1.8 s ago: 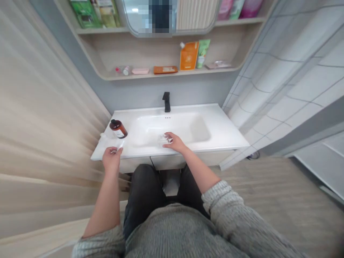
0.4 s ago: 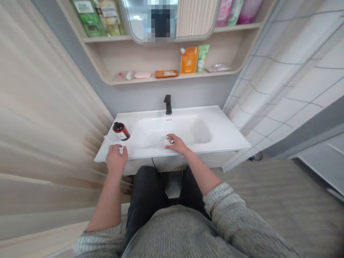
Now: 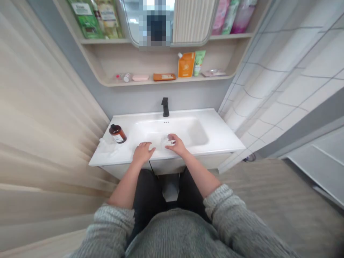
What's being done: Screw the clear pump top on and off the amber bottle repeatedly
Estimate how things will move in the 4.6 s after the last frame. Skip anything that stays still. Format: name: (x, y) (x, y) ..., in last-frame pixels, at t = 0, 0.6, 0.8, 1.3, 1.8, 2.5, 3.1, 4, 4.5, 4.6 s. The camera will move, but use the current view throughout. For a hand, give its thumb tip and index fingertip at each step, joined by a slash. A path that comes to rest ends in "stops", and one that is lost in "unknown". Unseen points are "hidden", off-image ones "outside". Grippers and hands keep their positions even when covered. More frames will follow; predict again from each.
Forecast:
amber bottle with white label: (118, 134) (118, 134) (118, 134) (118, 134) (120, 135) (168, 144) stops
small clear bottle: (168, 141) (221, 134) stops
small black bottle cap: (113, 127) (113, 127) (113, 127) (113, 127) (133, 130) (166, 134) (167, 136) (170, 137) (168, 138) (167, 138)
left hand: (154, 148)/(152, 144) (154, 148)/(152, 147) (154, 148)/(151, 147) (134, 135)/(133, 132) (119, 125)/(115, 128) (169, 133)/(166, 135) (169, 136)/(172, 135) (172, 137)/(174, 133) (171, 138)/(172, 136) (168, 139)/(170, 137)
right hand: (166, 146)/(169, 136) (216, 133)/(227, 130) (215, 130)/(228, 127) (172, 146)/(173, 144) (175, 144)/(174, 143) (162, 152)/(163, 137) (165, 150)/(166, 138) (165, 152)/(164, 138) stops

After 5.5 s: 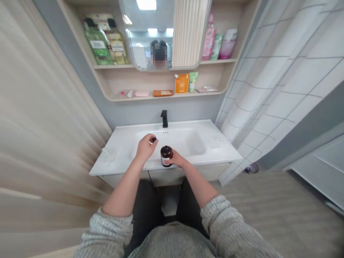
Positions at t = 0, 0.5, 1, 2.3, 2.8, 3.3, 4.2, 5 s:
amber bottle with white label: (167, 157) (166, 157) (166, 157) (162, 151) (160, 149) (159, 148) stops
small clear bottle: (216, 143) (216, 143) (216, 143) (216, 143) (216, 143) (192, 141) (169, 148) (169, 148)
small black bottle cap: (154, 140) hidden hidden (126, 147) stops
left hand: (156, 141)/(155, 140) (127, 146)/(127, 145) (128, 147)/(127, 146) (167, 158)/(163, 148) (165, 156)/(160, 149) (164, 155)/(160, 147) (158, 152)/(155, 144) (154, 154)/(155, 144)
right hand: (163, 164)/(163, 151) (163, 164)/(163, 151) (163, 164)/(163, 151) (172, 149)/(172, 143) (210, 141)/(226, 138) (189, 146)/(194, 138) (166, 154)/(169, 143) (167, 154)/(169, 142)

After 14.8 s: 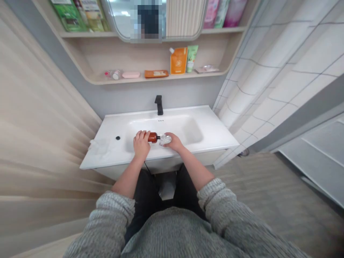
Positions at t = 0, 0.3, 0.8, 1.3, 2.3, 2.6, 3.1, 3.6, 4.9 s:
small clear bottle: (165, 139) (165, 139) (165, 139) (165, 139) (165, 139) (166, 139) (170, 136) hidden (214, 130)
left hand: (146, 141)/(150, 132) (146, 141)/(150, 132) (146, 141)/(150, 132) (146, 141)/(150, 132) (147, 142)/(150, 132) (149, 143)/(149, 132) (154, 141)/(146, 135) (154, 141)/(146, 135) (155, 144)/(153, 135)
right hand: (163, 146)/(164, 135) (163, 146)/(164, 135) (163, 146)/(164, 135) (163, 146)/(164, 135) (163, 146)/(164, 135) (162, 146)/(165, 135) (167, 141)/(174, 133) unknown

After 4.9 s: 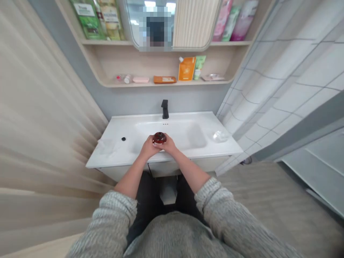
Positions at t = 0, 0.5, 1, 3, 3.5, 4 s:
amber bottle with white label: (159, 140) (174, 139) (173, 140) (180, 133) (196, 126) (211, 120)
left hand: (160, 147)/(158, 138) (153, 139)/(153, 137) (127, 140)/(127, 139) (146, 147)/(146, 145) (145, 148)/(146, 147) (145, 148)/(145, 148)
right hand: (154, 145)/(158, 135) (169, 141)/(173, 134) (168, 144)/(171, 135) (175, 134)/(180, 129) unknown

